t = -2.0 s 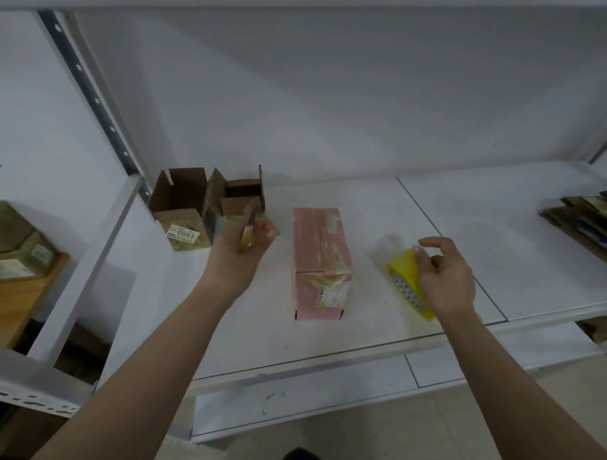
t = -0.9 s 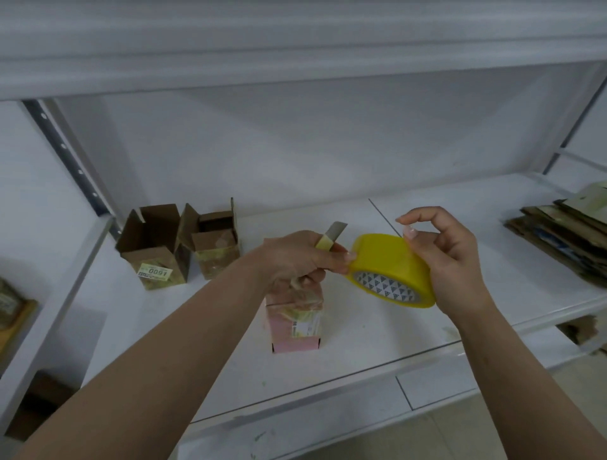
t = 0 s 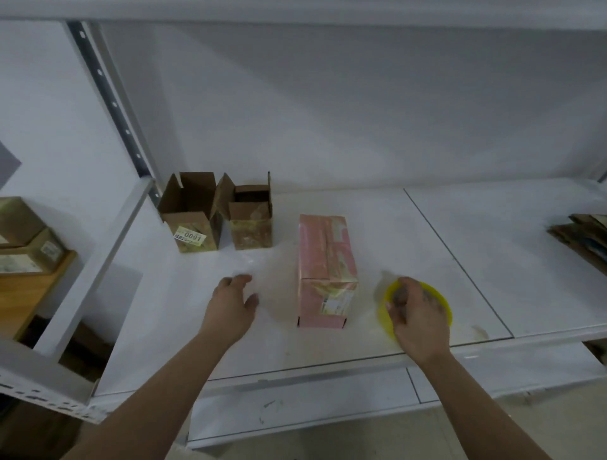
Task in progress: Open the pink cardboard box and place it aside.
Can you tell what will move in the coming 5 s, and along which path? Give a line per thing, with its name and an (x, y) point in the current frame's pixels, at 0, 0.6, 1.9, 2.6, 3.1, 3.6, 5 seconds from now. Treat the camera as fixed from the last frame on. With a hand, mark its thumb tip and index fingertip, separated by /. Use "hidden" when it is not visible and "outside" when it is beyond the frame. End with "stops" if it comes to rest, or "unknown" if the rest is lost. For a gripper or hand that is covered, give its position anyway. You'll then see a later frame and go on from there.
yellow utility knife: (241, 275) (221, 324) stops
left hand: (257, 292)/(250, 277) (318, 285)/(311, 253) (314, 290)/(297, 259) (325, 286)/(332, 247) (324, 286)/(332, 250) (335, 292)/(333, 261) (307, 250)/(314, 251)
right hand: (389, 304)/(399, 285) (337, 287)/(340, 262) (336, 291)/(339, 263) (359, 294)/(370, 313) (352, 290)/(358, 290) (356, 273)/(363, 274) (332, 285)/(335, 254)

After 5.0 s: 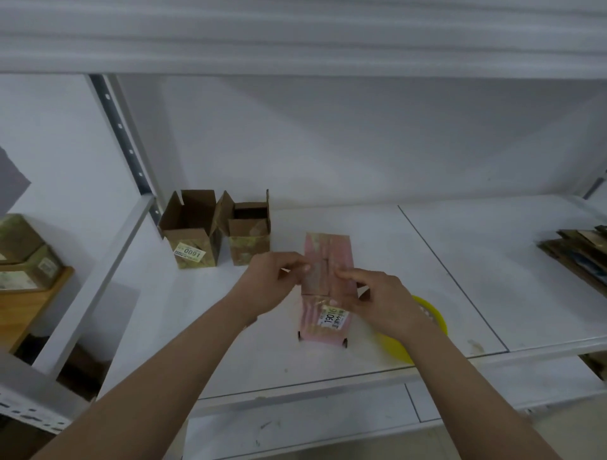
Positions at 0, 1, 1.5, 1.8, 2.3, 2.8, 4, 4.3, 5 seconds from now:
pink cardboard box: (327, 287) (328, 289) (327, 290) (327, 288) (332, 287) (332, 289) (330, 288) (330, 282) (334, 256)
left hand: (305, 267)/(312, 267) (308, 306)/(303, 309) (309, 304)/(294, 301) (313, 300)/(294, 299) (329, 293)/(334, 264) (327, 297)/(331, 269) (336, 304)/(331, 279) (380, 288)/(336, 238) (294, 227)/(305, 204)
right hand: (329, 301)/(332, 270) (329, 294)/(334, 259) (326, 298)/(331, 264) (333, 299)/(332, 264) (343, 299)/(365, 316) (371, 297)/(370, 314) (355, 279)/(352, 266) (388, 285)/(377, 275) (391, 289)/(383, 283)

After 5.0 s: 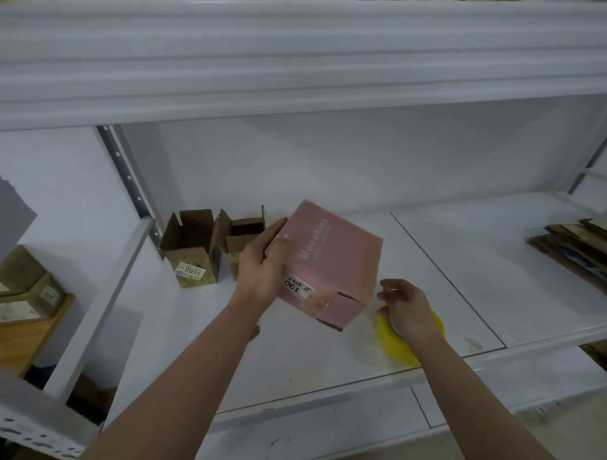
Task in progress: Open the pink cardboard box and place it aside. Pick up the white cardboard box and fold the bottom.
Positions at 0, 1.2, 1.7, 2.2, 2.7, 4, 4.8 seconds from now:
pink cardboard box: (327, 264) (319, 293) (303, 258) (280, 234) (278, 232) stops
small open brown cardboard box: (241, 237) (241, 237) (232, 227) (235, 231) (230, 233) hidden hidden
left hand: (288, 239)/(297, 217) (293, 280)/(300, 268) (264, 227)/(263, 229) (242, 251)/(242, 241) (238, 252)/(241, 237) outside outside
right hand: (387, 292)/(379, 287) (325, 272)/(342, 261) (307, 264)/(310, 251) (282, 245)/(287, 224) (285, 246)/(285, 215) outside outside

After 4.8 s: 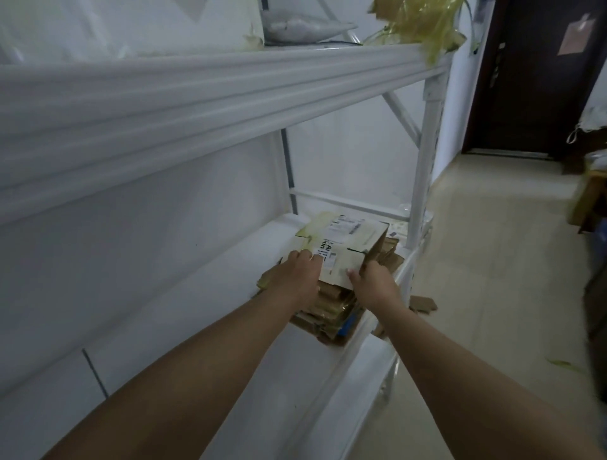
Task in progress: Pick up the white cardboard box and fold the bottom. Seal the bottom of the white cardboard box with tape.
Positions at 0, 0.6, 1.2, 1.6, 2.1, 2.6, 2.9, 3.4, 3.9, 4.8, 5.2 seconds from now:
white printed cardboard box: (340, 245) (324, 252) outside outside hidden hidden hidden hidden hidden hidden hidden
left hand: (317, 279)/(317, 258) (323, 288)/(298, 209) outside/(101, 411) outside unknown
right hand: (346, 267)/(357, 275) (335, 265)/(346, 273) (301, 359)/(296, 355) outside outside outside outside outside outside outside outside

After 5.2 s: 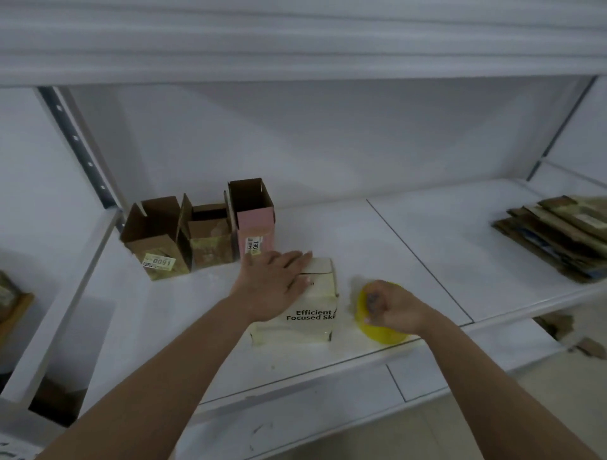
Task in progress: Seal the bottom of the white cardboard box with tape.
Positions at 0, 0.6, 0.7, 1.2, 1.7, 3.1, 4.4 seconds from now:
yellow tape roll: (383, 314) (365, 256) (349, 254) (320, 256) (311, 256) stops
left hand: (309, 274)/(309, 248) (321, 286)/(301, 241) (326, 283)/(299, 237) (274, 241)/(295, 238) (265, 239)/(278, 233) (248, 241)/(273, 251) (211, 240)/(231, 240)
right hand: (364, 323)/(363, 299) (363, 238)/(360, 216) (342, 233)/(339, 211) (283, 229)/(293, 217) (298, 277)/(296, 237) (276, 222)/(310, 234) (277, 215)/(306, 238)

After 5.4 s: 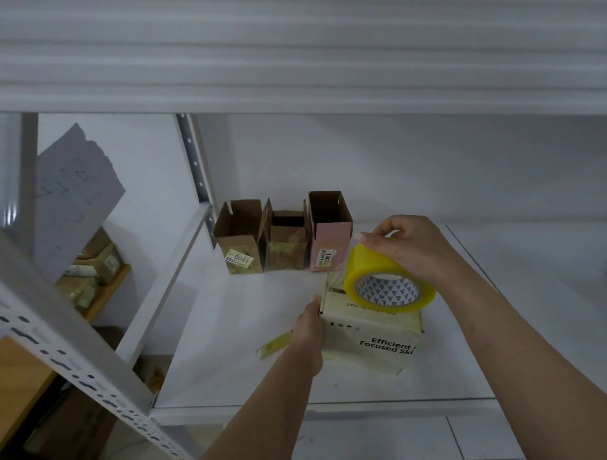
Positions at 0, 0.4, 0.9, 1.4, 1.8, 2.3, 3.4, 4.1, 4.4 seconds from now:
yellow tape roll: (389, 283) (388, 281) (388, 281) (381, 275) (421, 284) (417, 285) (488, 341) (451, 359) (452, 358)
left hand: (317, 295)/(337, 304) (317, 292)/(335, 299) (319, 261)/(341, 262) (373, 323)/(355, 270) (371, 324)/(351, 276) (399, 334)/(381, 259) (396, 334)/(379, 273) (379, 262)/(383, 257) (286, 298)/(284, 304)
right hand: (355, 232)/(369, 240) (352, 233)/(367, 243) (352, 234)/(367, 247) (366, 224)/(379, 253) (390, 238)/(415, 264) (384, 229)/(412, 257) (436, 291)/(477, 308) (416, 304)/(448, 330) (416, 303)/(447, 326)

